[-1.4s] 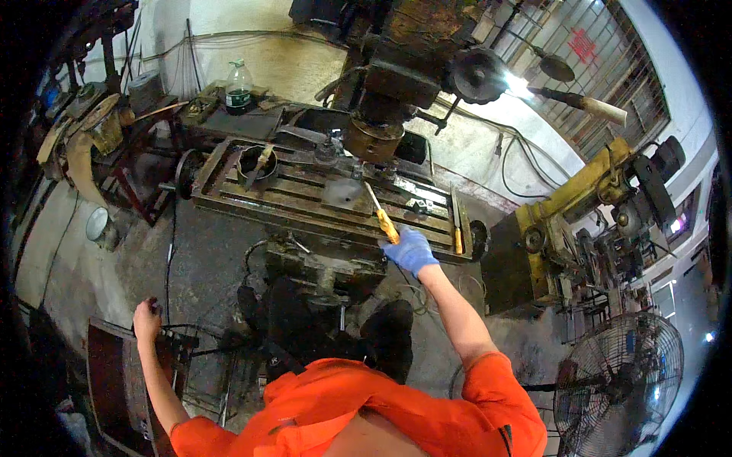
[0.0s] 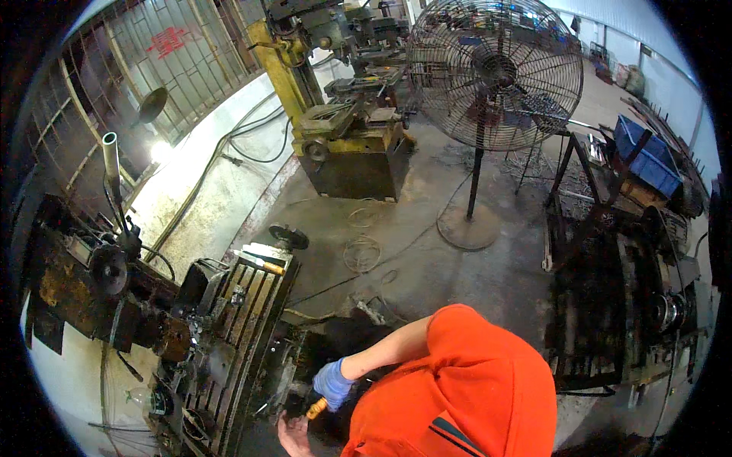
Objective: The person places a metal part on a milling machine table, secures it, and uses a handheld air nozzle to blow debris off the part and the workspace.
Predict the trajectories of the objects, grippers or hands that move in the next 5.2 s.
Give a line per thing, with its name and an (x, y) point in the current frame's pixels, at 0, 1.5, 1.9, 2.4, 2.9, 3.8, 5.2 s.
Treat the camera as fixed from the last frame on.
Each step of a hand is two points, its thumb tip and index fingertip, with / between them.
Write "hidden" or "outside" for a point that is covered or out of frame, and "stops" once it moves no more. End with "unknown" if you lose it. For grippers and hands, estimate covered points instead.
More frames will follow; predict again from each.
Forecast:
yellow air blow gun: (317, 408) (373, 356) (367, 383) (384, 320) (399, 304) (395, 296) (350, 398)
small metal block: (286, 418) (322, 449) outside outside outside outside outside
left hand: (280, 420)/(282, 412) (314, 449)/(315, 445) outside outside outside outside outside
right hand: (336, 410)/(335, 393) (380, 347)/(382, 331) (369, 372)/(373, 355) (387, 311)/(392, 295) (403, 297)/(406, 279) (403, 293)/(405, 276) (351, 394)/(351, 378)

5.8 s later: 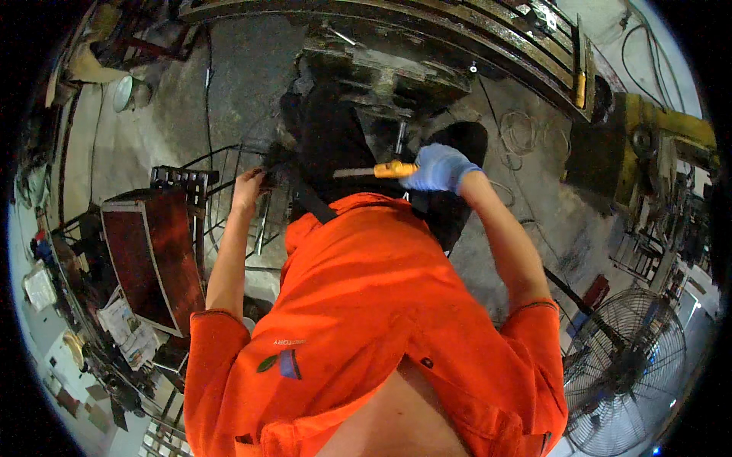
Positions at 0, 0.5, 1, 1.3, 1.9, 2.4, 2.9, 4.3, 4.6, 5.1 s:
yellow air blow gun: (393, 170) (471, 205) (560, 266) (573, 312) (551, 286) (386, 147) (379, 146) (371, 130) (508, 76) (463, 66)
small metal block: (260, 176) (263, 177) (258, 187) (261, 181) (255, 181) (315, 149) (147, 214) hidden hidden hidden
small metal block: hidden hidden hidden hidden hidden hidden hidden (207, 70) outside outside
left hand: (263, 174)/(267, 169) (263, 172)/(267, 167) (256, 177)/(260, 172) (257, 169)/(260, 166) (253, 172)/(258, 168) (306, 131)/(319, 131) (151, 221)/(145, 210) (228, 63)/(224, 73) outside outside
right hand: (407, 191)/(425, 182) (491, 225)/(490, 202) (551, 285)/(547, 261) (569, 318)/(567, 298) (553, 287)/(555, 266) (396, 158)/(419, 149) (386, 161)/(391, 150) (376, 155)/(396, 140) (490, 92)/(492, 87) (446, 70)/(453, 69)

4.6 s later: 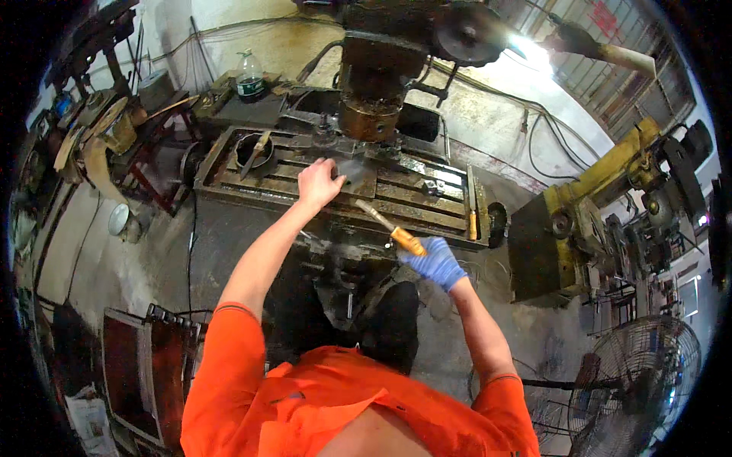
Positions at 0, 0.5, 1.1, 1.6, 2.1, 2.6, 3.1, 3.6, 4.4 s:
yellow air blow gun: (406, 240) (388, 239) (394, 242) stops
wooden-handled oil brush: (255, 153) (255, 153) (255, 153) (255, 153) (255, 153) (253, 151) (337, 150) (341, 158) (342, 166)
long milling machine feed lever: (606, 53) (606, 53) (606, 53) (565, 102) (542, 133) (542, 130) (546, 135) (539, 142) (526, 152)
small metal block: (336, 170) (338, 167) (353, 151) (348, 151) (349, 150) (358, 152) stops
left hand: (343, 179)/(330, 171) (338, 173)/(337, 163) (356, 159)/(347, 147) (351, 158)/(343, 149) (352, 158)/(345, 150) (249, 176)/(243, 155) (330, 155)/(330, 151) (335, 163)/(334, 158) (324, 174)/(323, 168)
right hand: (399, 253)/(403, 249) (379, 244)/(384, 242) (497, 212)/(504, 202) (641, 163)/(621, 142) (590, 194)/(566, 180) (587, 187)/(567, 182) (595, 199)/(568, 188) (585, 207)/(558, 202) (563, 211)/(537, 211)

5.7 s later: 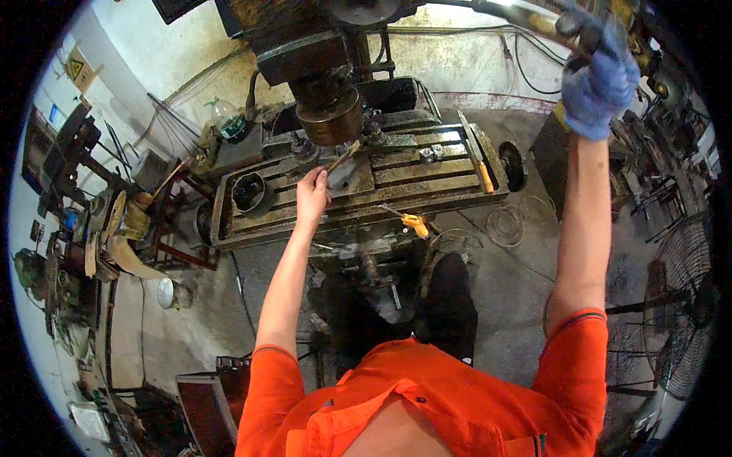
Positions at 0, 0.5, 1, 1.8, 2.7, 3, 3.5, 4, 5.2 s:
yellow air blow gun: (414, 224) (414, 224) (414, 224) (415, 219) (364, 182) (379, 179) (337, 319) (330, 314) (362, 258)
wooden-handled oil brush: (341, 160) (331, 156) (263, 172) (242, 197) stops
long milling machine feed lever: (509, 13) hidden hidden outside stops
small metal block: (345, 151) (345, 151) (345, 151) (233, 248) (241, 314) (264, 293) (291, 295) (248, 448) hidden
left hand: (325, 172)/(327, 169) (316, 170)/(317, 167) (253, 192)/(251, 186) (232, 253)/(226, 246) (240, 317)/(238, 311) (260, 299)/(260, 293) (270, 319)/(273, 310) (253, 452)/(249, 447) (292, 239)/(292, 226)

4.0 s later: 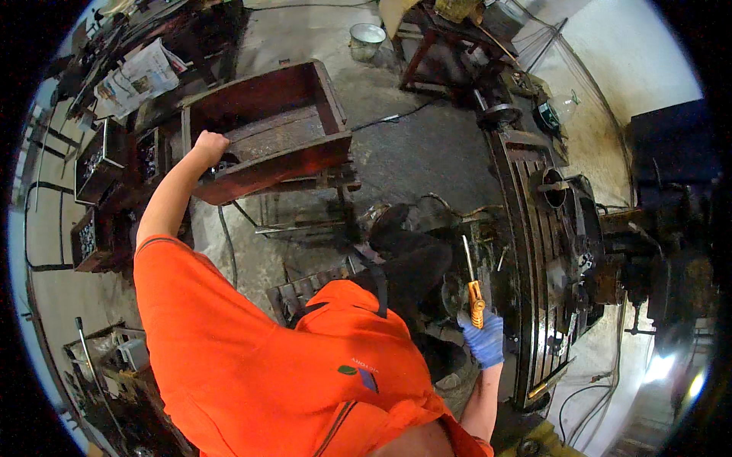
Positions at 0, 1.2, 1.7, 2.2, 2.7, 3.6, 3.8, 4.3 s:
yellow air blow gun: (476, 302) (531, 339) (527, 339) (515, 341) stops
small metal block: hidden (535, 247) (567, 276) (568, 273) (576, 273) (570, 265) (571, 268) (579, 278)
left hand: (215, 155)/(220, 150) (527, 245)/(532, 239) (554, 273)/(564, 262) (556, 269)/(562, 266) (563, 273)/(568, 261) (561, 266)/(561, 253) (560, 269)/(559, 256) (559, 261)/(566, 251)
right hand: (460, 315)/(467, 313) (513, 346)/(511, 349) (516, 333)/(516, 334) (499, 357)/(501, 359) (583, 411)/(590, 410) outside/(618, 448) (609, 456)/(612, 445) outside/(601, 445)

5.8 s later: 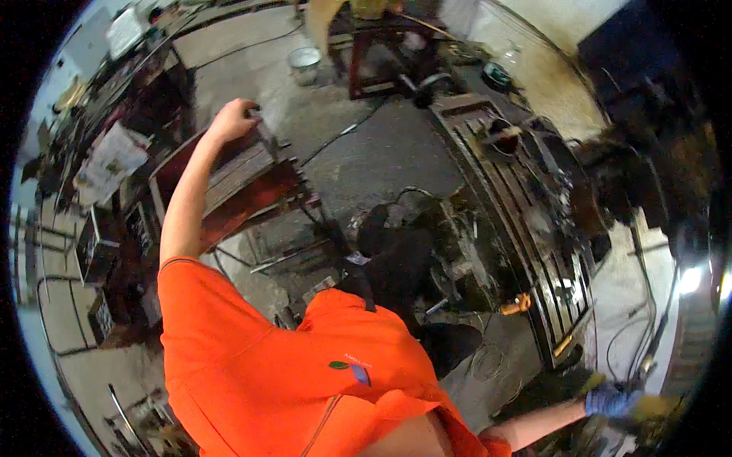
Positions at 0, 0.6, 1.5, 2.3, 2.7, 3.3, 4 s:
yellow air blow gun: (517, 304) (517, 304) (517, 304) (560, 327) (465, 234) (451, 252) (499, 308)
long milling machine feed lever: (643, 366) (668, 352) hidden hidden hidden hidden hidden
small metal block: hidden hidden hidden (357, 115) (410, 139) (419, 170) (489, 222)
left hand: (257, 119)/(257, 106) (209, 198)/(214, 201) (205, 174)/(207, 177) (352, 106)/(350, 106) (406, 136)/(410, 135) (418, 168)/(424, 163) (477, 216)/(494, 213)
right hand: (633, 386)/(639, 381) (658, 390)/(662, 386) (576, 354)/(571, 351) (541, 321)/(539, 325) (461, 253)/(473, 253) (451, 268)/(462, 279) (491, 318)/(498, 319)

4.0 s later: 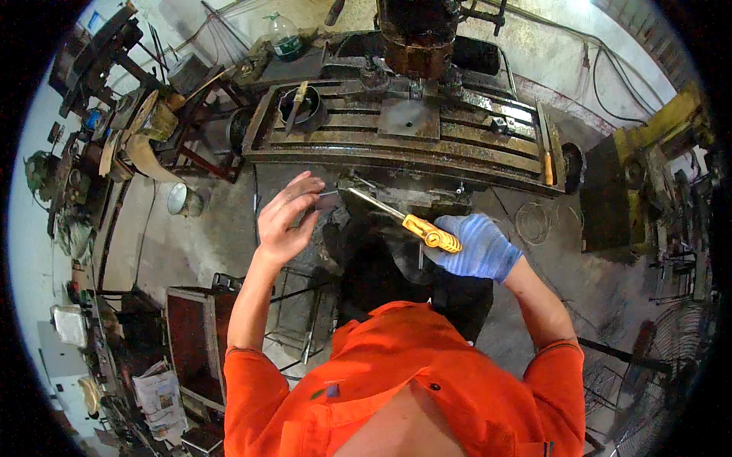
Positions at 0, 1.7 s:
yellow air blow gun: (429, 233) (478, 254)
small metal block: (326, 201) (363, 217)
left hand: (317, 206)/(315, 196) (348, 230)/(347, 232)
right hand: (428, 250)/(443, 238) (478, 274)/(488, 258)

